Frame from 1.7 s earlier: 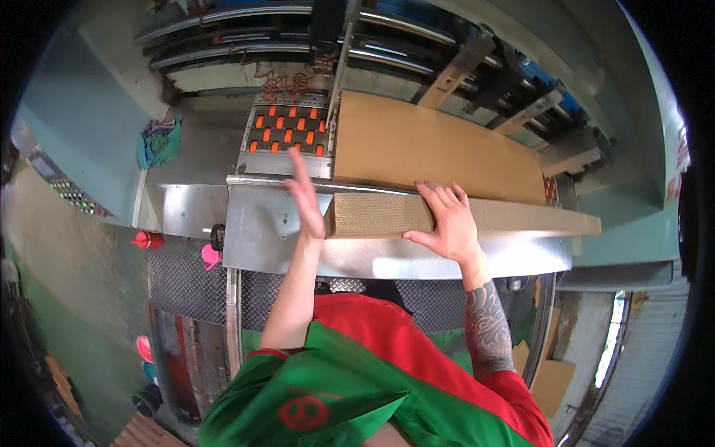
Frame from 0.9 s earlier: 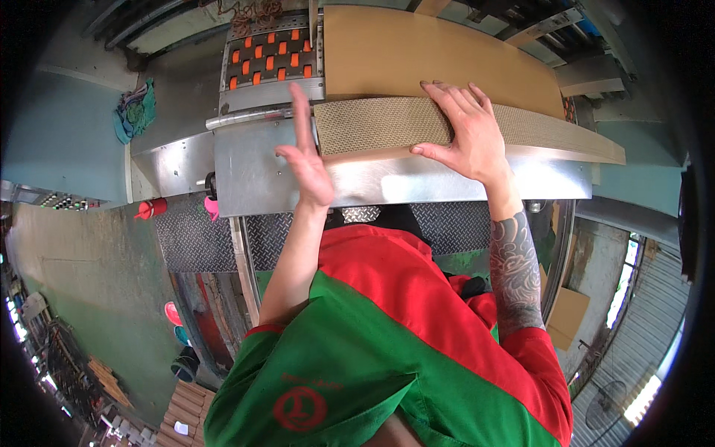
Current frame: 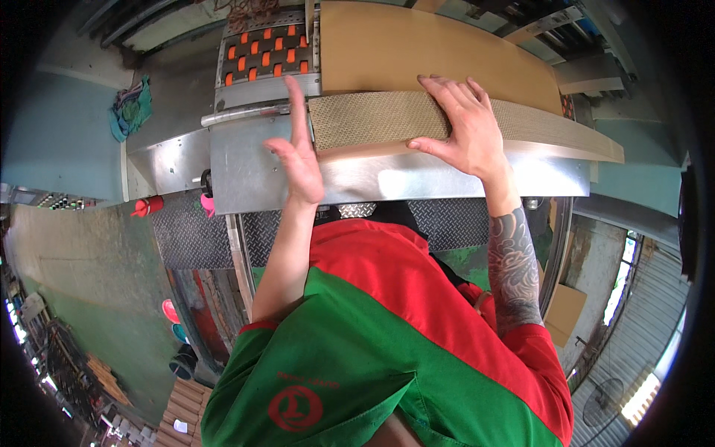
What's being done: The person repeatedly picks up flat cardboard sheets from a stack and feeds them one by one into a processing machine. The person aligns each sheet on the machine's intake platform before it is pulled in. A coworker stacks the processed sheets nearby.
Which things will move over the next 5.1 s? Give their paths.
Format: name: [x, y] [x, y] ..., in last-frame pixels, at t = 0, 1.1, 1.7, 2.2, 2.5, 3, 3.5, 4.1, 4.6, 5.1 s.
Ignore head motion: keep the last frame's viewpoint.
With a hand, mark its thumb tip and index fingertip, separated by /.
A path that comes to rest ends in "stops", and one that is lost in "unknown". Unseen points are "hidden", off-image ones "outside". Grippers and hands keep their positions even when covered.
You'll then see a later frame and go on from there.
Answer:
stack of brown corrugated cardboard sheets: [452, 123] [453, 126] [455, 122] [456, 121] [458, 121] [461, 121] [462, 121] [466, 123] stops
left hand: [259, 151]/[290, 80] [132, 174]/[159, 109] [202, 126]/[236, 72] [248, 118]/[270, 59] [173, 146]/[197, 78] [237, 108]/[259, 59] [216, 120]/[239, 70] [241, 104]/[270, 56] [226, 98]/[247, 59] [255, 72]/[280, 44]
right hand: [411, 147]/[428, 79] [412, 147]/[431, 87] [415, 145]/[433, 89] [418, 144]/[434, 87] [418, 144]/[434, 86] [422, 145]/[438, 84] stops

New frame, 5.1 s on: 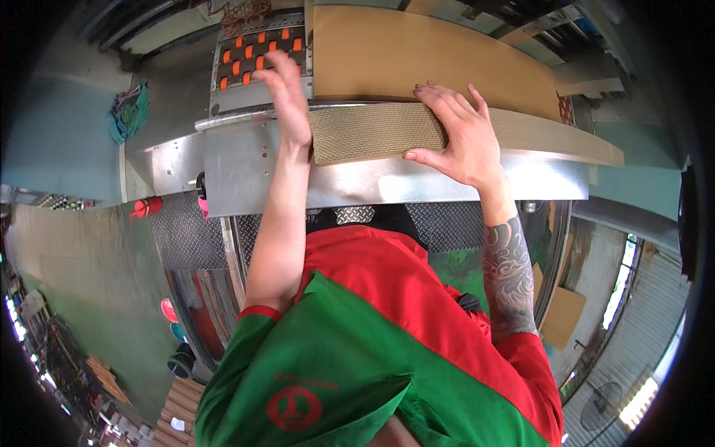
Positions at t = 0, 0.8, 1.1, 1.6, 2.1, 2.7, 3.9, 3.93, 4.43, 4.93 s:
stack of brown corrugated cardboard sheets: [452, 130] [452, 128] [451, 127] [450, 127] [448, 123] [452, 125] [496, 131] [497, 130] [486, 139] [507, 106]
left hand: [237, 83]/[267, 51] [238, 78]/[273, 48] [225, 141]/[258, 70] [264, 144]/[297, 67] [258, 144]/[281, 73] [266, 155]/[281, 82] [300, 157]/[297, 111] [302, 162]/[296, 111] [260, 188]/[257, 126] [196, 172]/[176, 99]
right hand: [407, 155]/[424, 95] [407, 156]/[424, 91] [406, 155]/[425, 89] [410, 157]/[426, 90] [410, 153]/[426, 86] [410, 154]/[427, 85] [413, 163]/[432, 118] [413, 162]/[433, 119] [568, 185]/[594, 112] [540, 164]/[522, 155]

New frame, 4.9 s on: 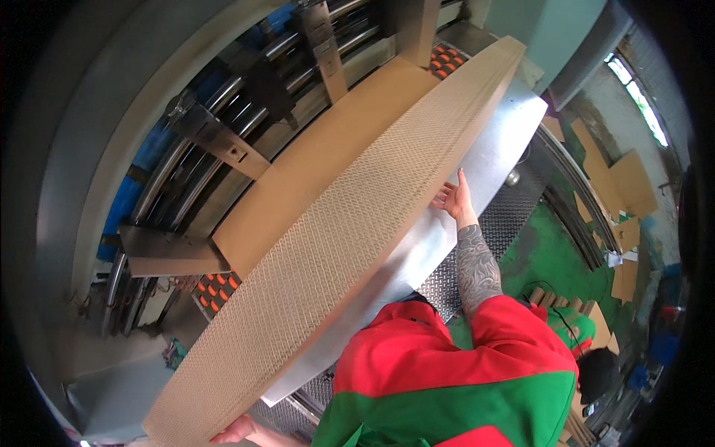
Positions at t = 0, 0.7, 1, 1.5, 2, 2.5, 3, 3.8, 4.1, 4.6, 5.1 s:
stack of brown corrugated cardboard sheets: [341, 229] [348, 243] [365, 223] [361, 214] [335, 187] [336, 158] [335, 157] [331, 164] [329, 154] [320, 157] [320, 157]
left hand: [206, 439]/[185, 411] [235, 406]/[234, 389] [254, 341]/[268, 341] [292, 380]/[299, 362] [252, 312]/[263, 307] [235, 291]/[249, 291] [239, 285]/[251, 285] [255, 273]/[259, 272] [265, 269]/[277, 265] [356, 354]/[350, 332] [335, 340]/[327, 325]
right hand: [462, 170]/[443, 177] [459, 182]/[444, 181] [450, 174]/[450, 185] [443, 159]/[450, 172] [404, 136]/[404, 151] [382, 142]/[385, 152] [390, 145]/[393, 153] [373, 154]/[372, 156] [358, 189]/[377, 168] [431, 328]/[435, 322] [425, 390]/[426, 389]

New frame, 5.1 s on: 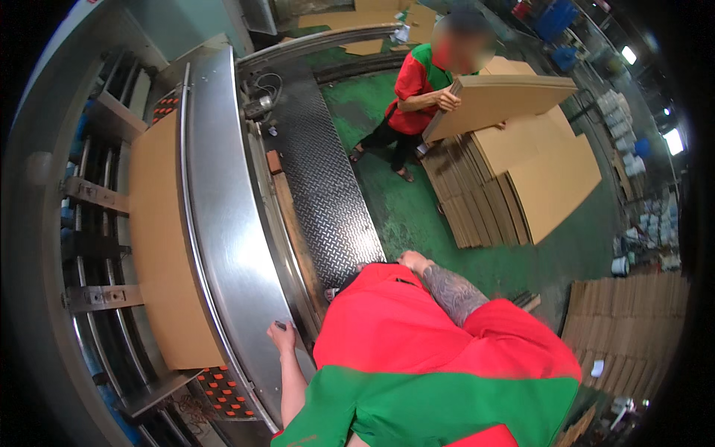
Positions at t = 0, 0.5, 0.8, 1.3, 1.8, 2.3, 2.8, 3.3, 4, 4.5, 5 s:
stack of brown corrugated cardboard sheets: [499, 101] [499, 101] [499, 101] [499, 101] [499, 101] [280, 196] [250, 198] [209, 220] [210, 267] [181, 293] [184, 284]
left hand: [289, 321]/[274, 320] [315, 332]/[296, 336] [322, 328]/[305, 331] [304, 311]/[301, 303] [223, 332]/[222, 327] [254, 323]/[262, 330] [252, 346]/[261, 339] [236, 402]/[239, 396] [276, 416]/[268, 423] [255, 422]/[235, 405] [245, 409]/[228, 396]
right hand: [397, 262]/[401, 262] [393, 264]/[394, 260] [408, 261]/[409, 257] [433, 298]/[436, 292] [409, 273]/[408, 269] [353, 193]/[354, 202] [287, 178]/[299, 192] [263, 178]/[255, 196] [186, 142]/[188, 136] [139, 192]/[149, 191] [158, 184]/[155, 180]

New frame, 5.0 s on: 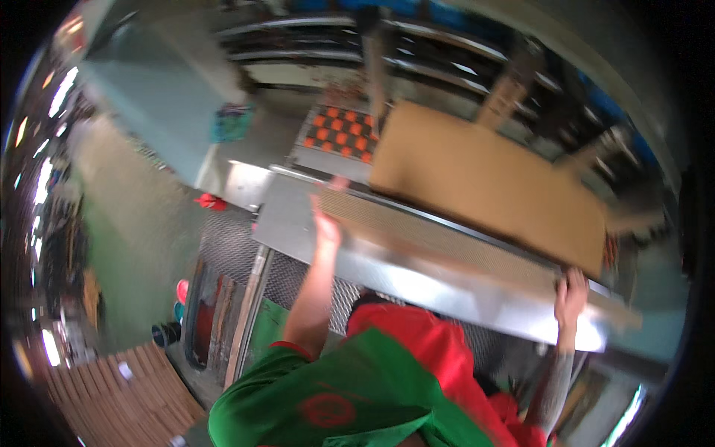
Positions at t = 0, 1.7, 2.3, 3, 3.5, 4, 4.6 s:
stack of brown corrugated cardboard sheets: [469, 251] [465, 298] [456, 286] [483, 248] [485, 241] [496, 198] [488, 197]
left hand: [311, 197]/[335, 181] [280, 220]/[276, 212] [255, 217]/[264, 202] [326, 221]/[326, 227] [328, 251]/[343, 250] [357, 162]/[366, 170] [371, 174]/[369, 175]
right hand: [561, 281]/[567, 273] [501, 336]/[532, 305] [521, 304]/[518, 286] [533, 307]/[514, 306] [541, 296]/[526, 294] [545, 237]/[536, 238] [542, 241]/[536, 241]

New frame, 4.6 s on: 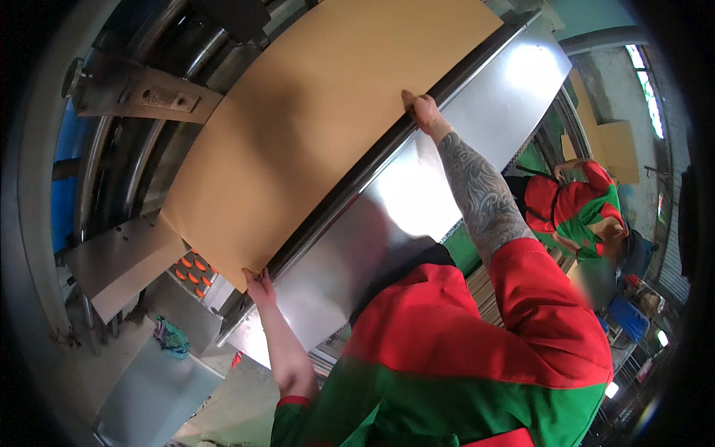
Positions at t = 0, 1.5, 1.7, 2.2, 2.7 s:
stack of brown corrugated cardboard sheets: [313, 123] [303, 95] stops
left hand: [240, 270]/[242, 262] [347, 315]/[325, 311] [349, 321]/[329, 315] [343, 317]/[323, 308] [323, 326]/[309, 319]
right hand: [405, 88]/[400, 91] [418, 233]/[415, 217] [405, 258]/[400, 238] [390, 313]/[387, 298] [465, 318]/[464, 314]

